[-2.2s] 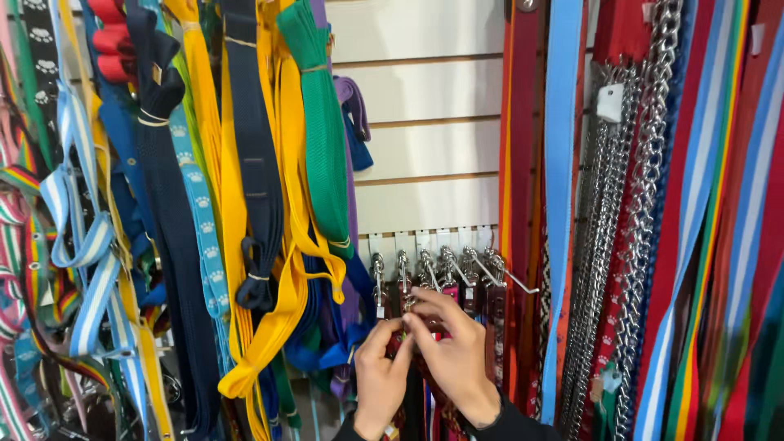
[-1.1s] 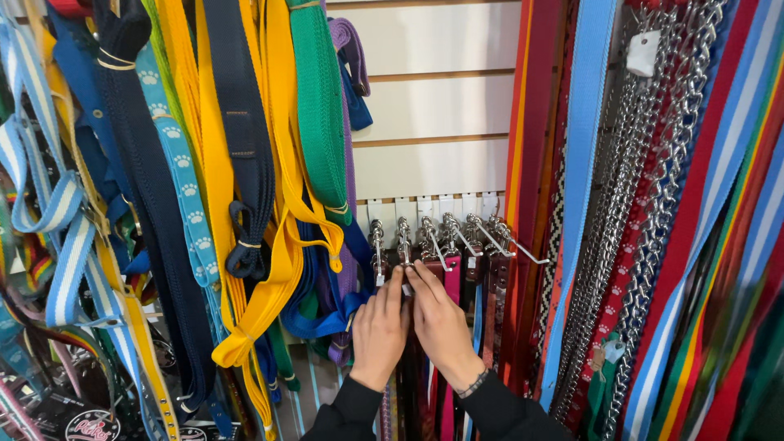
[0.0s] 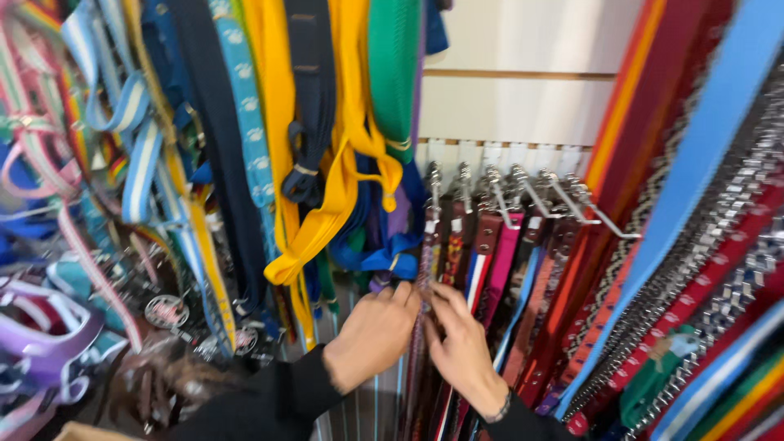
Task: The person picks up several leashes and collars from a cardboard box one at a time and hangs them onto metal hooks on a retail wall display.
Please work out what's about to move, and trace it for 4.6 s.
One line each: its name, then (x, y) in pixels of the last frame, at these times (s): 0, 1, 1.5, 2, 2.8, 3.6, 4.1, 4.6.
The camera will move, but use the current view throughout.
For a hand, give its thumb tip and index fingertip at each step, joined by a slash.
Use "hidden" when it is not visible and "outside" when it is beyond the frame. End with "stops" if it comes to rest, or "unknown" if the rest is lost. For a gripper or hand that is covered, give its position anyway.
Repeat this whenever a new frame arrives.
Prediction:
left hand: (403, 315)/(414, 295) outside outside outside outside outside outside outside
right hand: (427, 317)/(423, 290) outside outside outside outside outside outside outside

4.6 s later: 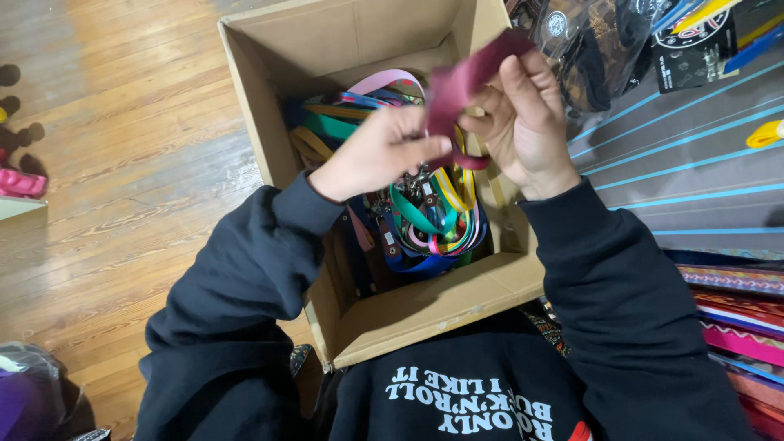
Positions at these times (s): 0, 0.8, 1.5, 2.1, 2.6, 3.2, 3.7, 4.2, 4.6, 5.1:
maroon leash: (459, 92) (395, 86) (411, 142) (497, 204) (573, 237) outside outside outside outside outside
left hand: (451, 145)/(448, 153) (387, 63)/(400, 76) (420, 92)/(440, 130) (484, 216)/(477, 191) (546, 236)/(532, 227) outside outside outside outside outside
right hand: (508, 66)/(493, 52) (442, 135)/(437, 120) (436, 149)/(432, 138) (545, 174)/(537, 159) (616, 214)/(648, 176) outside unknown

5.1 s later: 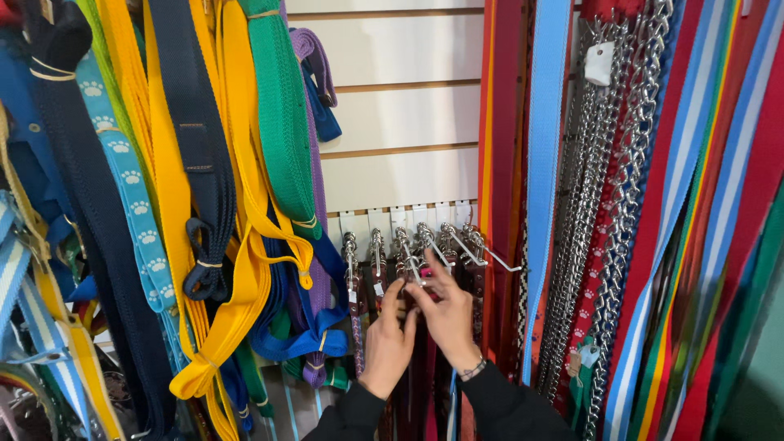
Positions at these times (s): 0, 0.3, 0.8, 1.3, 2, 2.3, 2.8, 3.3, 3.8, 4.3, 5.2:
left hand: (414, 314)/(401, 282) (412, 304)/(407, 273) (410, 302)/(408, 265) (358, 423)/(361, 399) outside outside outside outside outside outside outside
right hand: (410, 287)/(429, 249) (413, 280)/(419, 276) (417, 298)/(413, 278) outside/(356, 409) outside outside outside outside outside outside outside

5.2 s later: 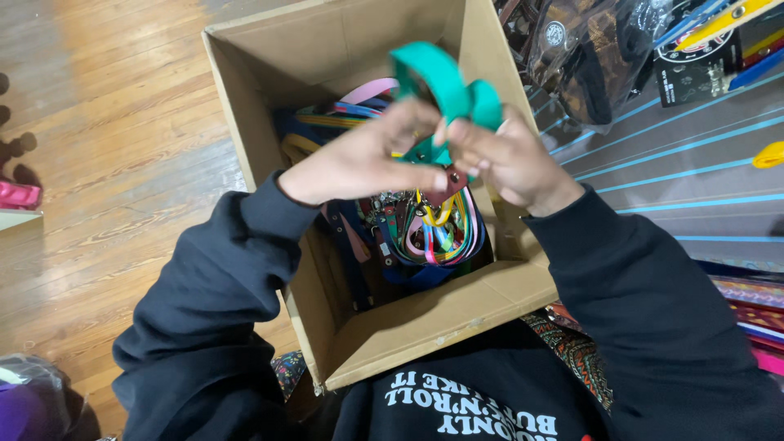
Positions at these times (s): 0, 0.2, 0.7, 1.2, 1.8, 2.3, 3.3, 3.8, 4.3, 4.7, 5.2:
green leash: (447, 104) (462, 104) (447, 123) (450, 129) (504, 179) (625, 240) outside outside outside outside outside
left hand: (442, 184)/(446, 135) (436, 167)/(434, 165) (453, 178)/(455, 172) (462, 164)/(446, 165) (473, 221)/(502, 184) (609, 298)/(609, 251) outside outside unknown
right hand: (451, 129)/(439, 141) (508, 86)/(486, 101) (503, 71)/(459, 63) (424, 242)/(419, 237) (508, 209)/(515, 203) (667, 279)/(688, 275) outside unknown

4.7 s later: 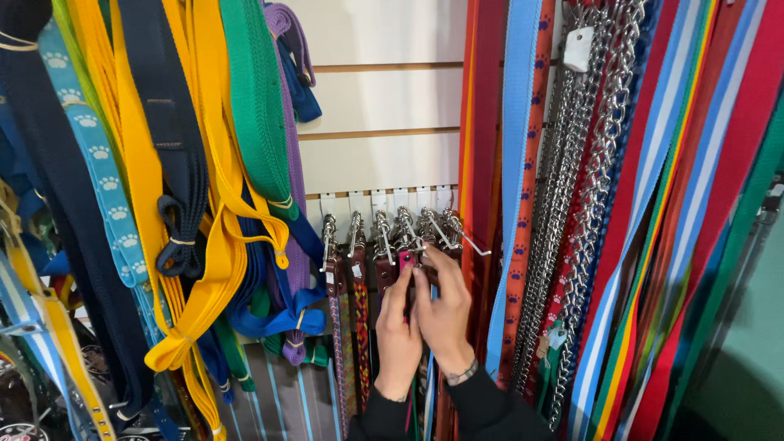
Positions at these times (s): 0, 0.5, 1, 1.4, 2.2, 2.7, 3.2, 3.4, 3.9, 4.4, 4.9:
green leash: (416, 343) (419, 329) (410, 324) (410, 336) outside stops
left hand: (413, 301)/(409, 270) (414, 307)/(408, 278) (410, 305)/(408, 270) (407, 306)/(408, 270) (334, 430)/(329, 385) outside outside outside outside outside outside
right hand: (418, 271)/(425, 248) (424, 315)/(422, 278) (416, 312)/(412, 273) (412, 311)/(413, 277) (342, 418)/(336, 404) outside outside outside outside outside outside

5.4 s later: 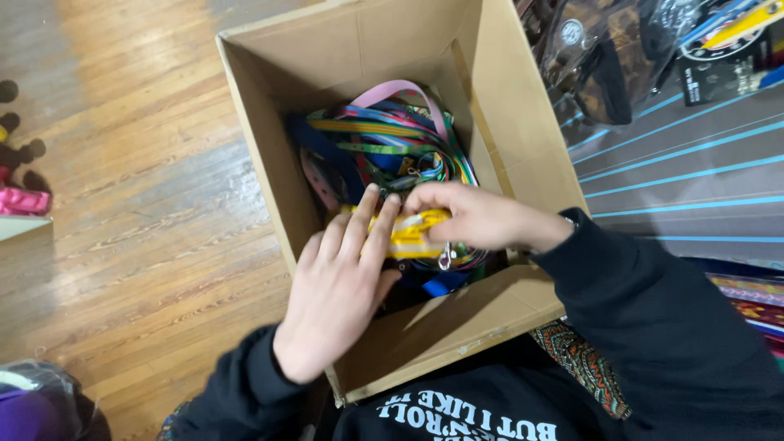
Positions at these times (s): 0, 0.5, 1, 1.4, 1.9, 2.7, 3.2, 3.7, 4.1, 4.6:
yellow leash: (410, 233) (428, 247) (468, 287) (496, 299) (642, 328) outside outside hidden outside outside
left hand: (393, 277)/(393, 201) (394, 261)/(416, 224) (425, 287)/(456, 264) (518, 317)/(581, 320) (650, 402)/(673, 400) outside outside unknown
right hand: (431, 237)/(408, 224) (471, 236)/(463, 217) (528, 254)/(525, 238) (608, 308)/(600, 269) (760, 428)/outside outside outside unknown

